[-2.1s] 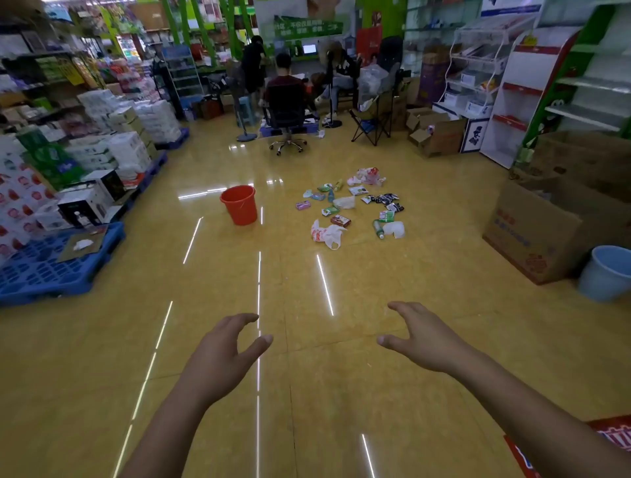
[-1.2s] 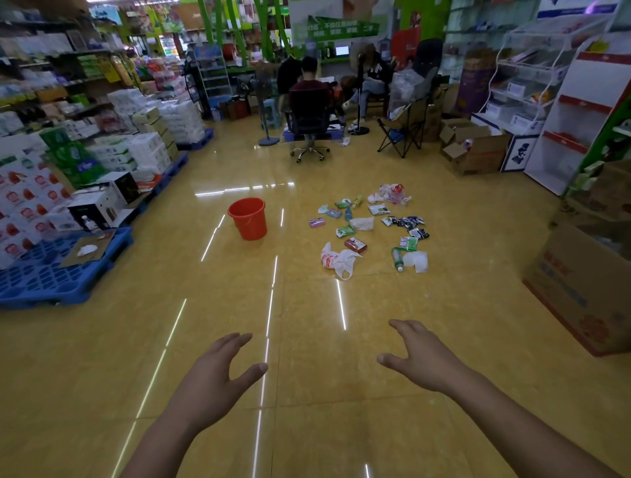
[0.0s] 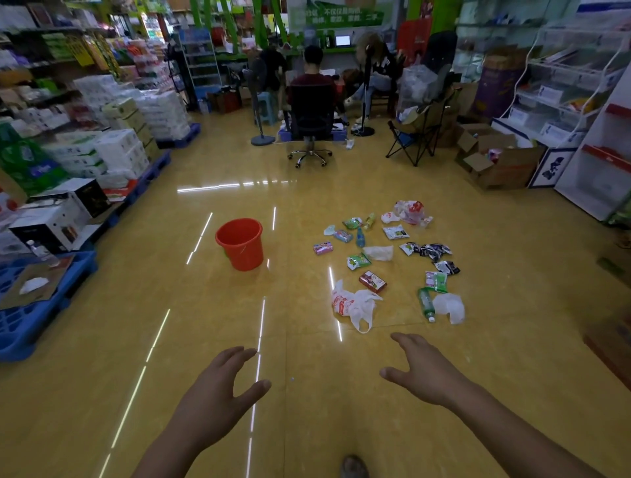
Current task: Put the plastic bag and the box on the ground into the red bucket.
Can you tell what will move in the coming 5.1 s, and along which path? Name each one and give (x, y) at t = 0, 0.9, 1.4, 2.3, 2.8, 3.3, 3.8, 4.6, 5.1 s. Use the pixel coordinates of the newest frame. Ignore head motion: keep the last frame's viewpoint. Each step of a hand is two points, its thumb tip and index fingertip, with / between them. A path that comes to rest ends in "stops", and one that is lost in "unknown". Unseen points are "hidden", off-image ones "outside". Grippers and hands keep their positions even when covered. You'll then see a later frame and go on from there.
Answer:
left hand: (268, 385)/(257, 345) (270, 220)/(264, 218) (254, 189)/(253, 189) (301, 174)/(303, 172) (330, 195)/(335, 193) (340, 237)/(346, 235) (350, 266)/(358, 261) (357, 284)/(371, 276) (360, 283)/(370, 276)
right hand: (379, 369)/(392, 331) (334, 234)/(344, 221) (308, 207)/(321, 200) (334, 199)/(346, 198) (346, 217)/(360, 218) (344, 253)/(357, 253) (346, 284)/(361, 281) (352, 302)/(363, 294) (361, 296)/(363, 294)

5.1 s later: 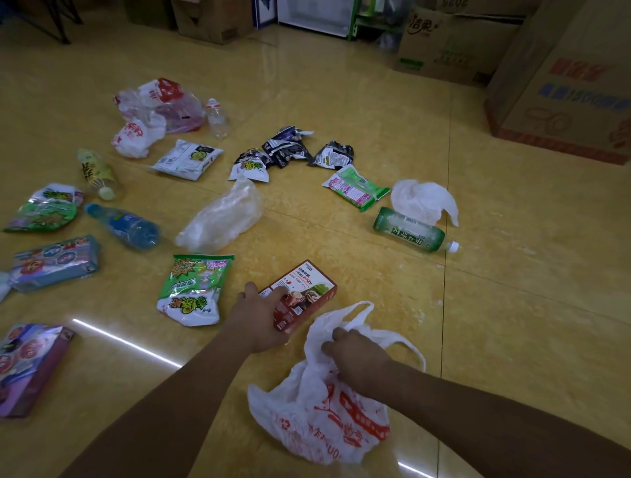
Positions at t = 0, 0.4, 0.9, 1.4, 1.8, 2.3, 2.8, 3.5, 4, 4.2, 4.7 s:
white plastic bag with red print: (323, 399) (277, 369) outside hidden hidden hidden hidden hidden hidden hidden hidden
red and white box: (299, 295) (248, 290) outside hidden hidden hidden hidden hidden hidden hidden hidden
left hand: (291, 335)/(285, 287) (257, 315)/(245, 277) outside unknown
right hand: (341, 362)/(331, 348) (307, 321)/(289, 317) (24, 288)/outside unknown

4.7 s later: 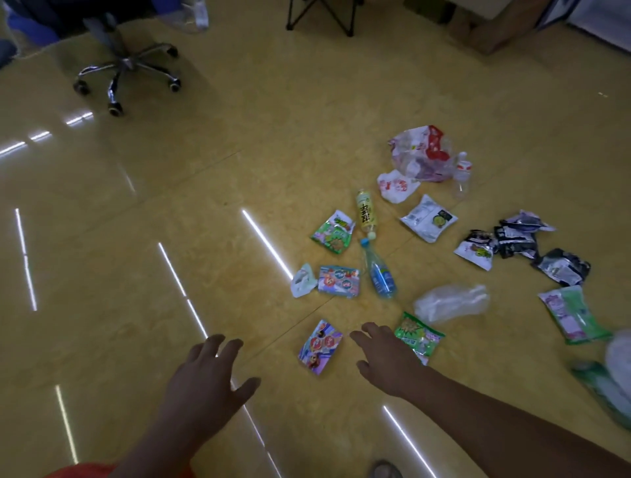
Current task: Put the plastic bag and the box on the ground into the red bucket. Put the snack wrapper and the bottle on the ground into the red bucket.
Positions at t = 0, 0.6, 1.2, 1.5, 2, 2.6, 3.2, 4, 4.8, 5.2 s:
purple snack box: (320, 347) (320, 347) (320, 347) (331, 342) (328, 319) (293, 296) (135, 346) outside outside outside
green and white snack wrapper: (419, 338) (419, 338) (419, 338) (416, 328) (396, 299) (355, 298) (214, 327) outside outside outside
left hand: (261, 384)/(242, 345) (332, 347)/(317, 310) (343, 350)/(336, 310) (337, 351)/(335, 310) (335, 324)/(340, 286) (296, 308)/(291, 271) (162, 345)/(125, 312) outside outside outside
right hand: (357, 359)/(350, 328) (394, 348)/(401, 318) (379, 361)/(399, 319) (387, 357)/(395, 314) (383, 314)/(374, 292) (326, 284)/(330, 282) (188, 317)/(194, 325) outside outside outside

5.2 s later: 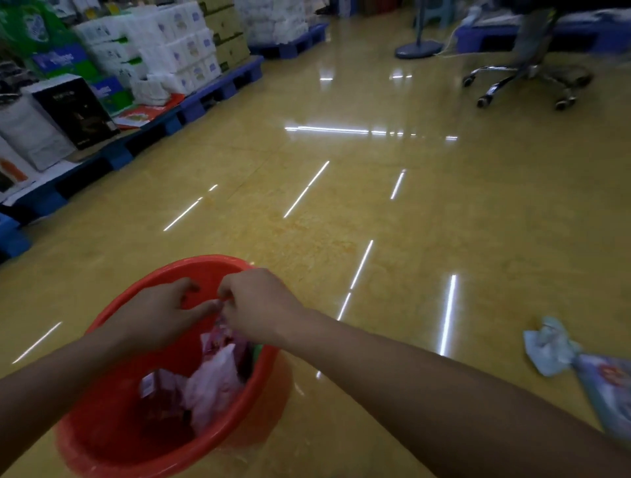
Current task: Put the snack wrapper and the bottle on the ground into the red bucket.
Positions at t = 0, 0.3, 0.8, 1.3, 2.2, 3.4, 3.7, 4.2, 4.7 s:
small crumpled pale green wrapper: (550, 347) (550, 347) (550, 347) (550, 347) (548, 352) (524, 333) (505, 314) (451, 271) (344, 236)
light blue cartoon snack box: (607, 392) (607, 392) (607, 392) (607, 392) (596, 382) (583, 351) (571, 334) (504, 288) (407, 238)
left hand: (222, 302)/(203, 287) (294, 256)/(276, 240) (525, 259)/(497, 226) (608, 331)/(593, 292) (564, 384)/(591, 341) (531, 358)/(558, 317) (514, 343)/(536, 297) (458, 299)/(480, 248) (351, 268)/(365, 204)
right hand: (223, 298)/(224, 294) (319, 266)/(307, 255) (525, 319)/(518, 295) (617, 378)/(626, 368) (612, 416)/outside (598, 386)/(627, 354) (586, 367)/(608, 334) (522, 320)/(531, 282) (420, 266)/(425, 229)

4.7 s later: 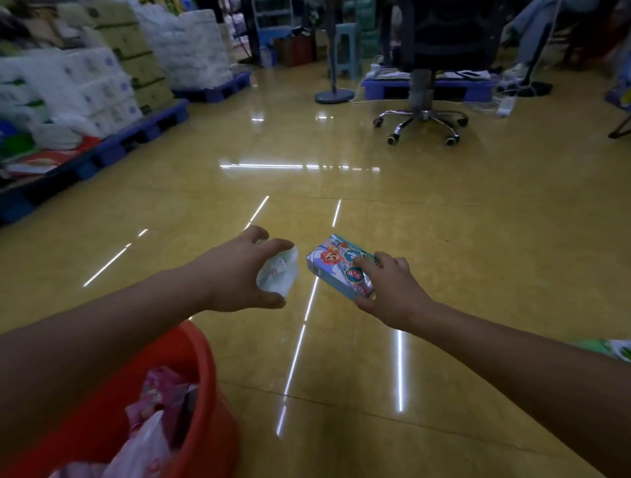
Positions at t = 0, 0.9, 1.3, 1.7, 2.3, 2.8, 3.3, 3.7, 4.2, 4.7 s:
small crumpled pale green wrapper: (279, 272) (58, 385) outside outside stops
light blue cartoon snack box: (341, 266) (141, 312) (97, 393) (144, 440) (157, 434) stops
left hand: (286, 305)/(294, 240) (86, 416)/(85, 337) outside/(69, 429) (82, 467)/(83, 414) (235, 297)/(236, 272) (425, 269)/(425, 249) outside outside outside outside
right hand: (354, 292)/(355, 256) (176, 340)/(167, 289) (125, 424)/(114, 367) (121, 427)/(138, 396) (260, 325)/(269, 303) (435, 320)/(440, 305) outside outside outside outside

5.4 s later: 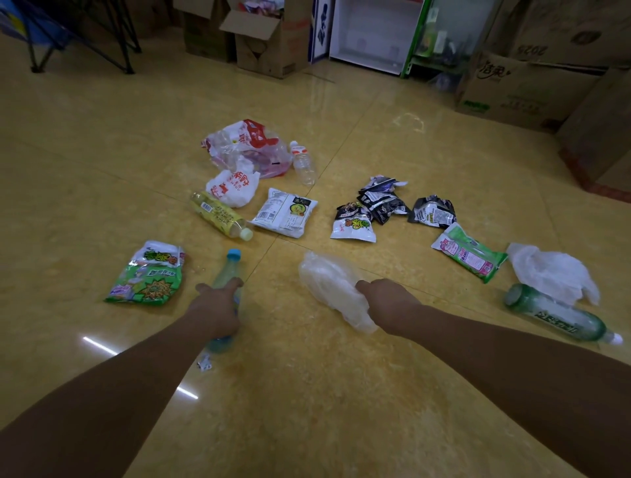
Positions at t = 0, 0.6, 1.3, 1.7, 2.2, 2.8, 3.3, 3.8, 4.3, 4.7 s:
plastic bottle with blue label and cap: (225, 304) (221, 290) (111, 296) outside outside hidden hidden hidden hidden hidden
clear plastic bag: (337, 289) (323, 288) (201, 284) (34, 331) outside hidden hidden hidden hidden hidden
left hand: (233, 326)/(241, 285) (227, 323)/(200, 259) (118, 348)/(95, 313) outside unknown
right hand: (376, 306)/(363, 292) (355, 282)/(337, 271) (237, 245)/(219, 242) (82, 269)/(65, 271) outside unknown

